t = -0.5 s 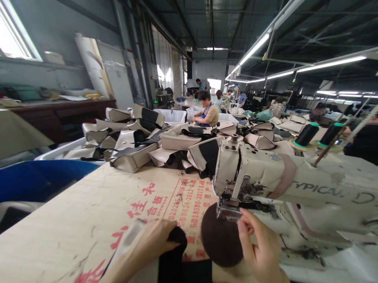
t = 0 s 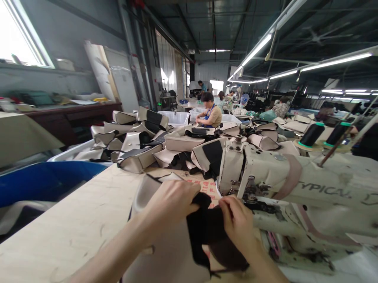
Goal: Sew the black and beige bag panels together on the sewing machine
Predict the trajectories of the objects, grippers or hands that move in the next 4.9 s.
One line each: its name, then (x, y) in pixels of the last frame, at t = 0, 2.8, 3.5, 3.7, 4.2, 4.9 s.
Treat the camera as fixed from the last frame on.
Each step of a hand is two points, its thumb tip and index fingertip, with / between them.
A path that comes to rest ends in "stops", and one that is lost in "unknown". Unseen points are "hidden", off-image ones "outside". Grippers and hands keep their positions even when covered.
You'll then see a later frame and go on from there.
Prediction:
black and beige bag with buckle strap: (171, 240) (228, 263) (212, 273) (210, 280) (211, 272) (209, 273)
left hand: (193, 201)/(193, 199) (217, 201)/(215, 206) (207, 244)/(218, 227) (214, 236)/(222, 224) (232, 228)/(228, 234) (238, 221)/(228, 230)
right hand: (223, 204)/(220, 204) (242, 254)/(231, 237) (244, 247)/(233, 228) (242, 243)/(230, 229) (239, 240)/(230, 235) (242, 236)/(234, 231)

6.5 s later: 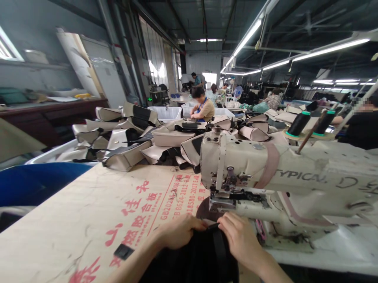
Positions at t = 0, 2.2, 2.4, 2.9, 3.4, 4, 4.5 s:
black and beige bag with buckle strap: (186, 261) (179, 213) (159, 218) (162, 223) (164, 215) (161, 219) (162, 224)
left hand: (190, 236)/(216, 235) (207, 179)/(207, 177) (201, 200)/(205, 198) (208, 200)/(201, 196) (202, 194)/(203, 195) (204, 196)/(205, 199) (203, 196)/(205, 198)
right hand: (223, 225)/(219, 227) (209, 202)/(204, 205) (210, 205)/(205, 205) (211, 203)/(205, 207) (211, 200)/(204, 208) (213, 199)/(207, 209) (212, 200)/(208, 213)

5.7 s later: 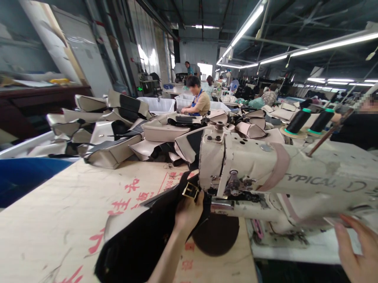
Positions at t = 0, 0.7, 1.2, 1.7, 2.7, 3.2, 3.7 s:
black and beige bag with buckle strap: (148, 237) (147, 239) (149, 227) (155, 219) (147, 224) (142, 225) (134, 211)
left hand: (200, 193)/(200, 200) (201, 194)/(203, 197) (202, 190)/(201, 195) (200, 189)/(201, 187) (198, 189)/(201, 190) (187, 192)/(191, 200) (181, 200)/(178, 198)

